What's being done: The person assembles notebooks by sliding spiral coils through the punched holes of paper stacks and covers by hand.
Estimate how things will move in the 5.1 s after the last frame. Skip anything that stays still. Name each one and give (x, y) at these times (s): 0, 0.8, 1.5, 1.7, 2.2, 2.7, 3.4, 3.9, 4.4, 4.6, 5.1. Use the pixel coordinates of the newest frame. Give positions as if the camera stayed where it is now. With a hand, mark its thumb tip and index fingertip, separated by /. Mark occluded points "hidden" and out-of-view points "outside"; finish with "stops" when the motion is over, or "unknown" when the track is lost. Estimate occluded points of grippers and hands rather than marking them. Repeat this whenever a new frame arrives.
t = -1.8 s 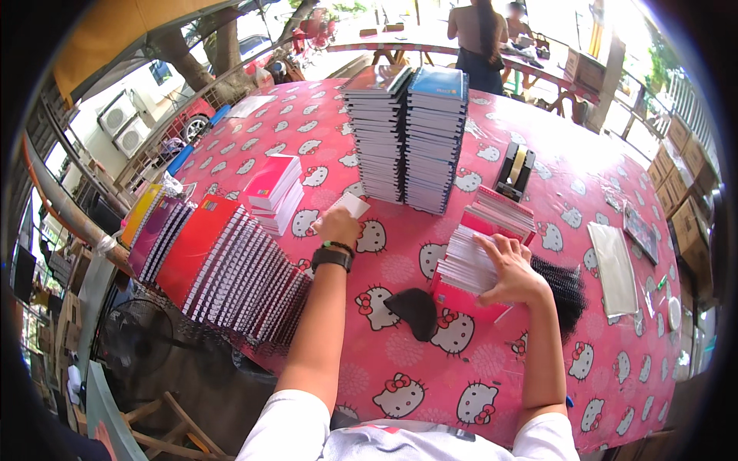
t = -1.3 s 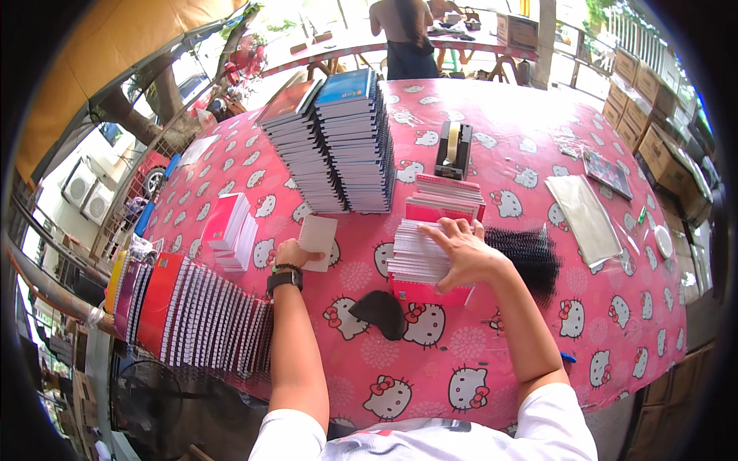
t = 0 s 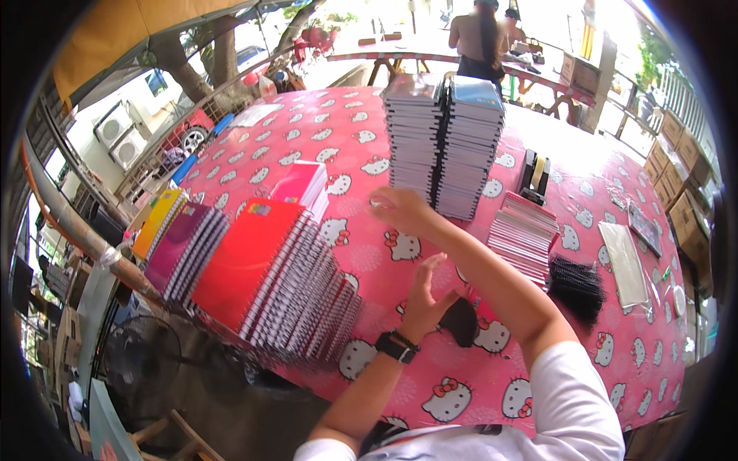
bundle of unbound pink notebooks: (300, 187) (314, 193) (512, 324) (526, 324) (516, 321) (514, 312) (515, 299) stops
bundle of unbound pink notebooks: (316, 210) (316, 210) (316, 210) (316, 210) (316, 210) (316, 210) (316, 210) (305, 200) stops
left hand: (464, 290)/(441, 255) (459, 311)/(456, 291) (487, 318)/(474, 273) (469, 310)/(481, 261) (476, 335)/(471, 271) (499, 334)/(476, 273) (483, 321)/(465, 288) (484, 318)/(469, 290) (482, 318)/(469, 294) (484, 319)/(472, 296) (485, 321)/(475, 300)
right hand: (368, 215)/(369, 196) (329, 184)/(332, 192) (526, 339)/(532, 312) (534, 336)/(537, 311) (514, 347)/(547, 311) (532, 327)/(569, 289) (307, 185)/(323, 165) (305, 198)/(323, 194) (302, 207)/(326, 207) (305, 206)/(326, 206) (304, 201)/(326, 203)

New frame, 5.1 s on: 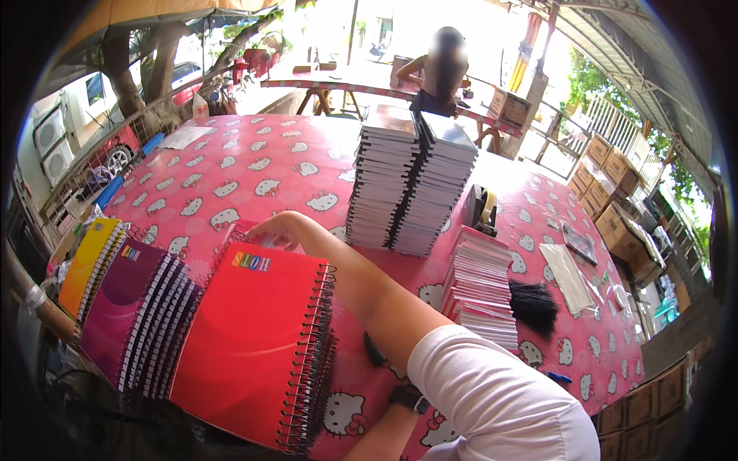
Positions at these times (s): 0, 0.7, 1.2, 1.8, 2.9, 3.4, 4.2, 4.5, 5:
bundle of unbound pink notebooks: (251, 234) (214, 269) (224, 258) (247, 225) (481, 392) (472, 372) (482, 352) stops
small pink notebook: hidden hidden hidden hidden hidden hidden (481, 358) (476, 400) (463, 410)
left hand: (452, 349)/(435, 331) (457, 340)/(446, 326) (456, 333)/(447, 321) (443, 324)/(438, 316) (446, 422)/(439, 356) (460, 392)/(431, 340) (453, 364)/(438, 334) (481, 403)/(498, 380) (470, 415)/(490, 399)
right hand: (242, 239)/(263, 242) (253, 263)/(248, 246) (257, 263)/(260, 246) (262, 233)/(277, 203) (485, 413)/(499, 369) (479, 391)/(503, 345) (505, 356)/(518, 344) (480, 401)/(492, 386) (533, 342)/(536, 332)

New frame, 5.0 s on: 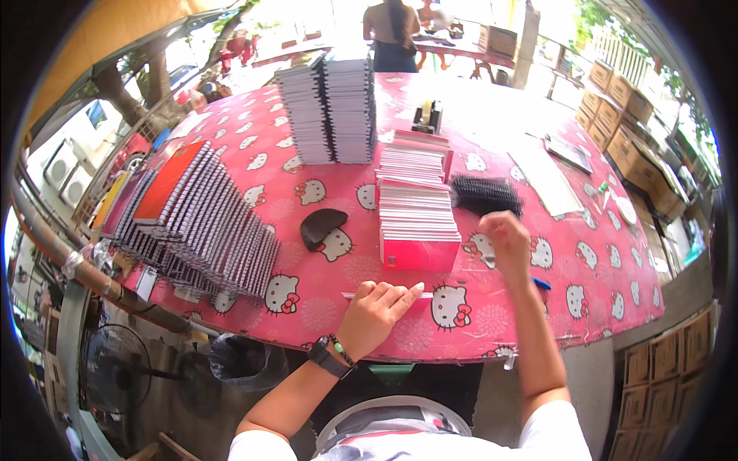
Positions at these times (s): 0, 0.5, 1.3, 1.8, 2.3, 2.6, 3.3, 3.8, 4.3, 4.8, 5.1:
black curved rubber pad: (322, 226) (322, 226) (322, 226) (322, 226) (322, 226) (322, 226) (322, 226) (315, 228) (479, 308) (460, 305) (433, 310)
small pink notebook: (387, 296) (385, 298) (379, 299) (374, 306) (363, 306) (365, 309) (372, 313) (362, 304) (371, 314) (374, 327) (374, 328)
black spiral coil: hidden hidden hidden (452, 304) (418, 301) (429, 311) (440, 324) (441, 332) (441, 340) (433, 348) (432, 349)
left hand: (400, 305)/(418, 287) (402, 307)/(418, 290) (397, 308)/(411, 297) (403, 316)/(405, 303) (394, 314)/(399, 301) (396, 317)/(398, 309) (414, 327)/(410, 319) (421, 316)/(421, 305) (408, 332)/(408, 315) (386, 335)/(383, 324) (387, 336)/(387, 322)
right hand: (480, 233)/(482, 221) (482, 202)/(485, 196) (502, 191)/(494, 171) (441, 311)/(429, 292) (407, 304)/(412, 290) (419, 319)/(415, 307) (401, 268)/(390, 252) (316, 219)/(300, 206) (490, 315)/(501, 294) (458, 342)/(449, 306) (451, 333)/(425, 316)

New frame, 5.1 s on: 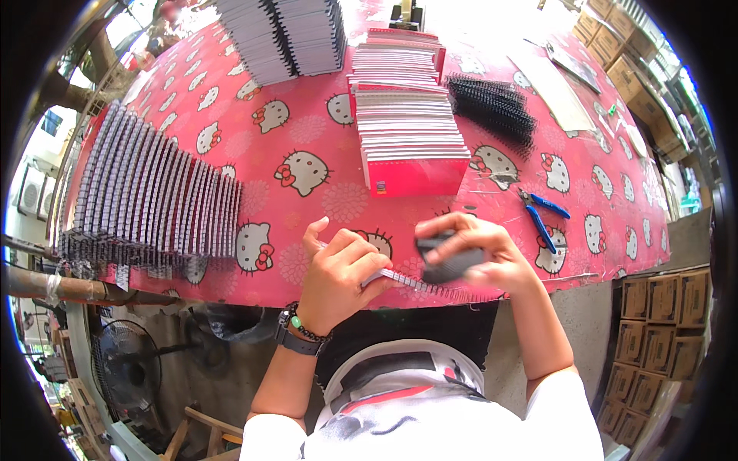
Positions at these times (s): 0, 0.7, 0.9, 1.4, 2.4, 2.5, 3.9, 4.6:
black curved rubber pad: (450, 258) (410, 255) (398, 242) (409, 244) (494, 226) stops
small pink notebook: (371, 271) (382, 263) (386, 261) (387, 259) (374, 274) (373, 274) (275, 209) (275, 209)
black spiral coil: (444, 293) (429, 281) (429, 276) (412, 264) (394, 272) (390, 271) (253, 202) (253, 202)
left hand: (388, 280)/(386, 265) (380, 269)/(349, 247) (383, 271)/(351, 250) (372, 265)/(348, 247) (369, 280)/(360, 269) (368, 279)/(358, 269) (370, 240)/(358, 219) (374, 251)/(390, 232)
right hand: (474, 287)/(436, 261) (425, 279)/(401, 252) (410, 259)/(394, 238) (421, 264)/(404, 229) (370, 288)/(372, 264) (369, 289)/(369, 264) (409, 226)/(404, 215) (457, 141)/(458, 130)

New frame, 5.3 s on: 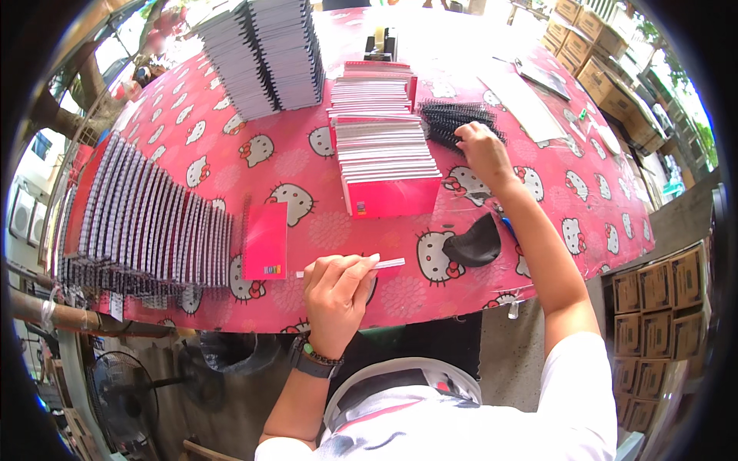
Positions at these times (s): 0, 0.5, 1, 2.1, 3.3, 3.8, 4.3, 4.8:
black curved rubber pad: (473, 243) (473, 243) (473, 243) (460, 260) (401, 264) (413, 241) stops
small pink notebook: (351, 269) (359, 269) (358, 271) (374, 289) (380, 286) (394, 283) (380, 280) (353, 284)
black spiral coil: hidden (454, 255) (447, 271) (451, 305) (424, 300) (404, 284) (386, 275) (363, 278)
left hand: (375, 274)/(378, 262) (390, 277)/(386, 264) (388, 278)/(387, 268) (387, 299)/(379, 288) (385, 292)/(352, 273) (382, 288)/(357, 271) (373, 286)/(365, 272) (359, 288)/(347, 276)
right hand: (460, 144)/(460, 136) (444, 260)/(433, 249) (440, 273)/(425, 267) (477, 299)/(455, 252) (416, 289)/(393, 264) (408, 269)/(417, 220) (377, 291)/(378, 269) (361, 294)/(373, 270)

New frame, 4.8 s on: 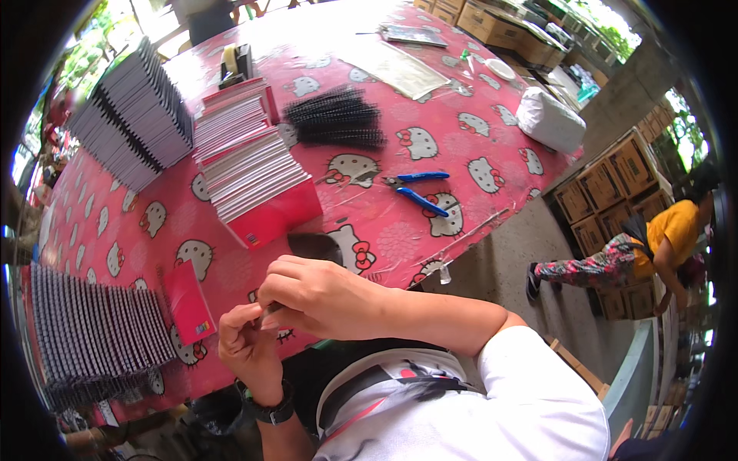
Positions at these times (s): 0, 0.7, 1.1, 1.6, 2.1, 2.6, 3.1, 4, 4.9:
black curved rubber pad: (315, 247) (315, 247) (315, 247) (320, 249) (335, 273) stops
small pink notebook: (268, 316) (193, 298) stops
small pink notebook: (277, 216) (270, 220) (271, 217) (257, 306) (278, 297) (269, 294) (270, 301) (275, 307) (277, 314)
black spiral coil: (270, 309) (214, 295) (210, 295) (204, 296) stops
black spiral coil: hidden hidden hidden hidden hidden hidden hidden (361, 276) (363, 302)
left hand: (271, 319)/(256, 312) (175, 269)/(160, 262) (235, 263)/(214, 237) (268, 308)/(269, 292) (272, 301)/(264, 276) (272, 301)/(247, 278) (295, 300)/(294, 286) (313, 305)/(301, 297) (334, 313)/(321, 297)
right hand: (269, 326)/(267, 301) (304, 219)/(293, 205) (304, 198)/(294, 189) (352, 272)/(338, 255) (319, 296)/(298, 263) (284, 271)/(286, 267) (340, 147)/(339, 134) (357, 288)/(332, 278) (357, 281)/(343, 241)

